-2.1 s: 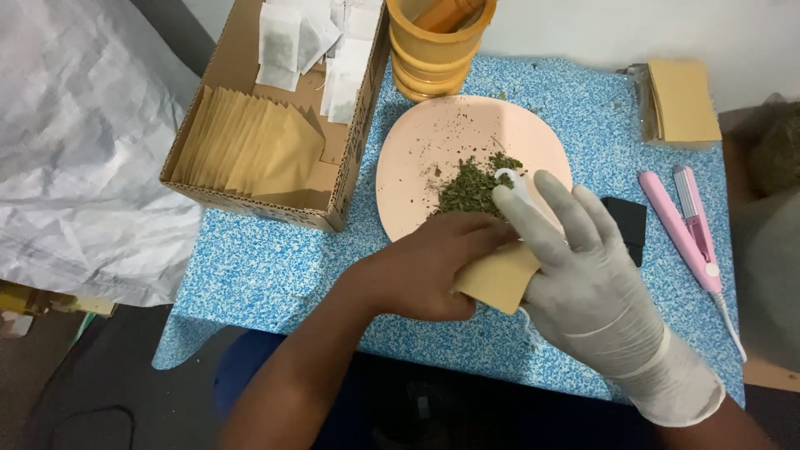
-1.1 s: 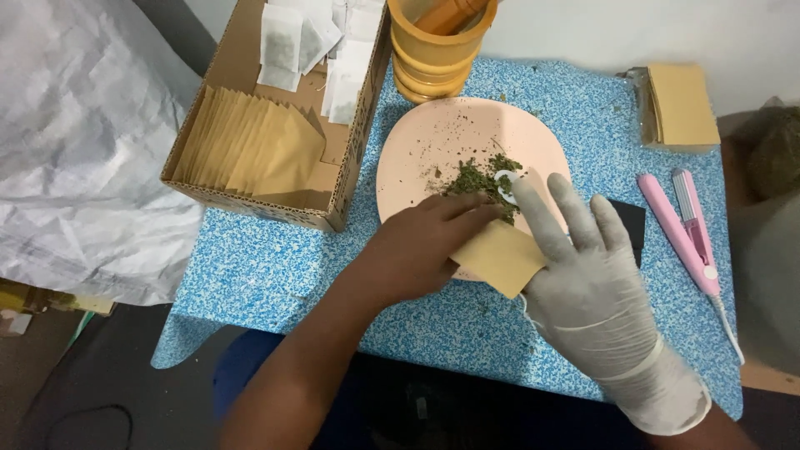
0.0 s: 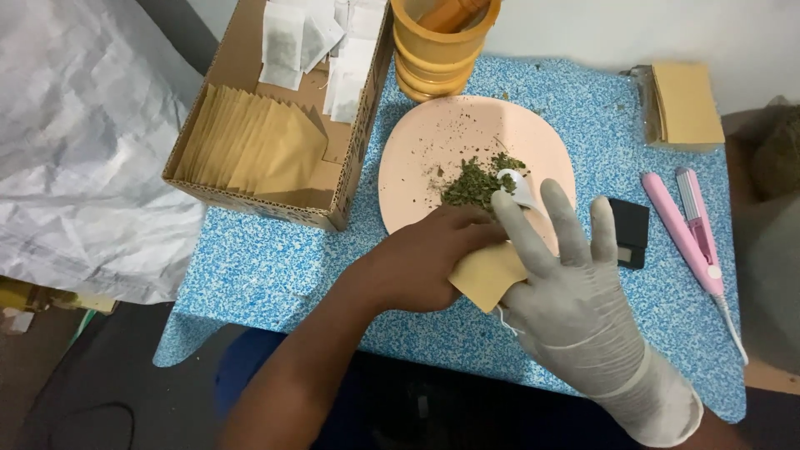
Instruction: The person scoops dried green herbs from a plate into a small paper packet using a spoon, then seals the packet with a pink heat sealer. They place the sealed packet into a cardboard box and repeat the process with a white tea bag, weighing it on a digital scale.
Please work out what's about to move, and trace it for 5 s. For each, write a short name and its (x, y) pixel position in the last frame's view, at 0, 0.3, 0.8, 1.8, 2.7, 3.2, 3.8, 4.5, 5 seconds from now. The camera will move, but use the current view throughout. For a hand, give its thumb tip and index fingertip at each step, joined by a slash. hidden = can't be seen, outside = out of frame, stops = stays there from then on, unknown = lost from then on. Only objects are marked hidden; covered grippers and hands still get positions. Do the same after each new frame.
brown paper packet: (489, 275) (490, 272) (489, 273) (492, 266) (491, 267) (491, 269) (491, 266) (500, 265) (489, 293)
left hand: (463, 289)/(515, 232) (463, 284)/(512, 229) (460, 283)/(512, 229) (457, 283)/(506, 222) (460, 288)/(509, 227) (464, 289)/(511, 234) (466, 283)/(510, 228) (471, 291)/(510, 221) (490, 298)/(497, 257)
right hand: (500, 285)/(509, 289) (490, 286)/(520, 279) (489, 284)/(514, 279) (515, 289)/(525, 281) (518, 307)/(515, 284) (508, 301)/(509, 282) (517, 283)/(520, 265) (522, 265)/(515, 262) (535, 279)/(521, 289)

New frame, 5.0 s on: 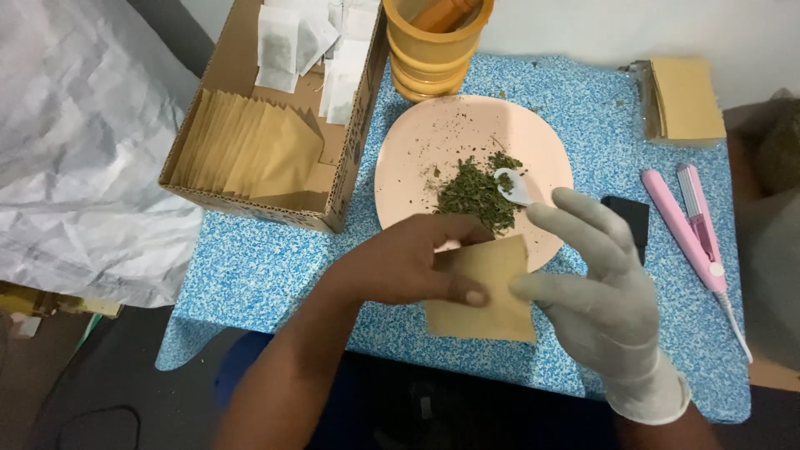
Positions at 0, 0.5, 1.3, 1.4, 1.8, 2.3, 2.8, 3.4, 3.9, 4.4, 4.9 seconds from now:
brown paper packet: (484, 291) (502, 267) (501, 285) (500, 276) (480, 267) (491, 269) (503, 279) (506, 292) (505, 292) (502, 290) (509, 270)
pink heat sealer: (691, 230) (691, 230) (691, 230) (691, 230) (697, 221) (686, 217) (543, 276) (542, 279) (541, 280) (538, 277) (559, 265)
left hand: (484, 296)/(493, 254) (501, 267)/(489, 246) (499, 250)/(489, 267) (492, 245)/(479, 264) (475, 237)/(472, 239) (485, 238)/(468, 254) (496, 254)/(502, 258) (502, 265)/(506, 254) (501, 264)/(502, 265) (495, 264)/(498, 262) (499, 274)/(494, 269)
right hand: (529, 276)/(514, 286) (564, 264)/(555, 224) (563, 263)/(567, 231) (611, 245)/(610, 219) (672, 237)/(704, 214) (679, 255)/(716, 196) (540, 309)/(555, 250) (542, 306)/(551, 257) (540, 306)/(550, 259) (535, 299)/(547, 260) (554, 286)/(568, 249)

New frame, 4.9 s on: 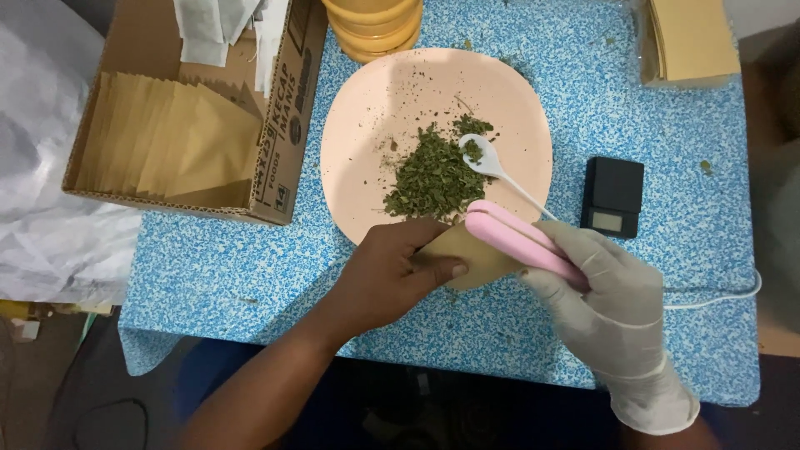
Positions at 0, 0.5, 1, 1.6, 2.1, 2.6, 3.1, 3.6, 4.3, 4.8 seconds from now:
brown paper packet: (472, 256) (478, 250) stops
pink heat sealer: (531, 246) (539, 236) (550, 229) (553, 226) (551, 225) (552, 225) (552, 226) (551, 230) stops
right hand: (526, 271)/(541, 227) (536, 259)/(551, 216) (543, 250)/(557, 210) (545, 246)/(559, 204) (545, 247)/(555, 205) (546, 247)/(560, 205) (544, 249)/(559, 206) stops

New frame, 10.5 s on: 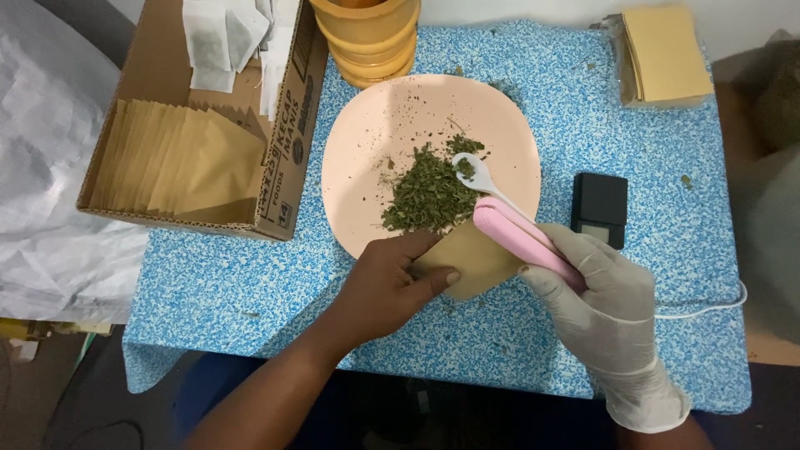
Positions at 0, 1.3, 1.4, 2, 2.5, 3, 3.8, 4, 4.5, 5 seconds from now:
left hand: (453, 271)/(457, 256) (453, 271)/(455, 262) (454, 272)/(456, 264) (454, 269)/(456, 264) (454, 267)/(447, 274) (453, 268)/(447, 273) (453, 267)/(447, 274) (453, 266)/(447, 273) (448, 260)/(438, 277) (441, 252)/(425, 280)

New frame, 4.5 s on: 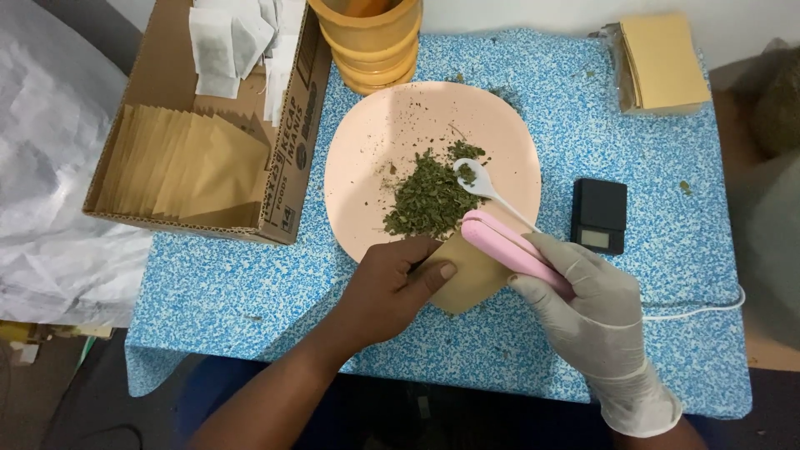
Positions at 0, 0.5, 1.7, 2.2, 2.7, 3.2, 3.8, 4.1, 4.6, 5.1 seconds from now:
brown paper packet: (466, 271) (466, 271) (466, 259) (457, 237) (440, 270) (342, 205) (189, 152) (216, 155) stops
pink heat sealer: (521, 255) (522, 255) (680, 204) (662, 210) (662, 210) (662, 210) hidden hidden hidden hidden
left hand: (450, 264)/(440, 281) (443, 256)/(426, 284) (435, 242)/(445, 260) (422, 232)/(439, 243) (423, 234)/(429, 216) (287, 196)/(303, 168) (172, 174)/(166, 185) (209, 187)/(203, 166) (205, 198)/(203, 190) (210, 195)/(198, 185)
right hand: (516, 280)/(530, 235) (515, 279)/(528, 236) (651, 207)/(694, 201) (480, 281)/(479, 231) (476, 288)/(469, 256) (500, 268)/(508, 229) (495, 261)/(509, 220) (492, 261)/(505, 223) stops

